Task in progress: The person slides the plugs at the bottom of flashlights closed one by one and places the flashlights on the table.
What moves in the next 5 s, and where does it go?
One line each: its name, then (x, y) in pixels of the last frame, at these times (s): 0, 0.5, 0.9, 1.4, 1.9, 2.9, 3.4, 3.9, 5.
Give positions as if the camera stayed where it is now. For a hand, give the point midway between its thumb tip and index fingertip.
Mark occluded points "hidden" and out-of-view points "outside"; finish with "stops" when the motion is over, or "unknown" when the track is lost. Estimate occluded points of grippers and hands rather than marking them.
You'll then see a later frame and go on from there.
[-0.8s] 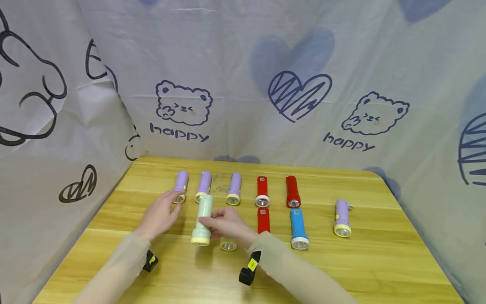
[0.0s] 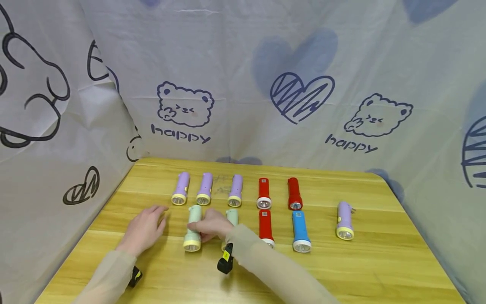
purple flashlight: (345, 220) (345, 220) (345, 220) (345, 220) (345, 220) (345, 220) (345, 220) (339, 218) (306, 200)
left hand: (169, 210) (172, 210) (174, 210) (178, 206) (205, 199) (271, 208) (280, 213) (278, 213) (262, 201)
right hand: (193, 223) (197, 227) (199, 223) (205, 221) (248, 202) (337, 209) (329, 210) (319, 217) (300, 198)

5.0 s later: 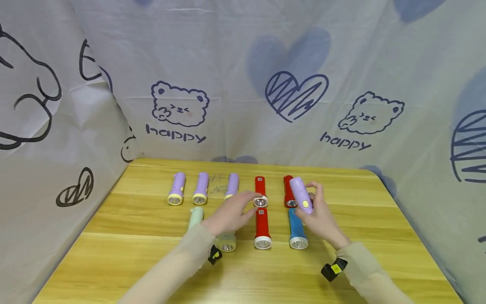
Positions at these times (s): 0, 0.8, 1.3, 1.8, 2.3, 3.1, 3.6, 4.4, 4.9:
purple flashlight: (302, 198) (266, 212) (266, 214) (266, 216) (265, 217) (263, 219) (261, 220) (259, 216) (260, 220)
left hand: (258, 200) (247, 184) (251, 192) (250, 197) (252, 202) (251, 203) (251, 201) (246, 194) (247, 201)
right hand: (296, 195) (259, 209) (260, 209) (260, 213) (260, 215) (258, 214) stops

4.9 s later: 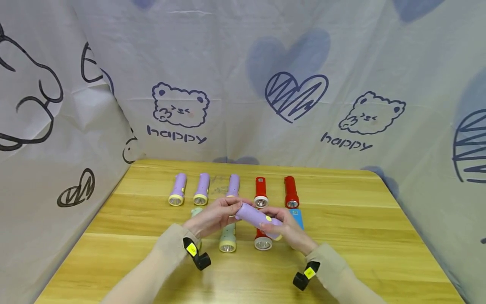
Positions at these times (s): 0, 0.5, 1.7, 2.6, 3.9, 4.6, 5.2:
purple flashlight: (260, 220) (255, 221) (248, 224) (227, 226) (165, 220) (162, 224) (162, 228)
left hand: (247, 201) (244, 201) (237, 201) (209, 194) (139, 207) stops
right hand: (255, 216) (251, 218) (244, 221) (221, 219) (162, 215) (162, 218) (163, 221)

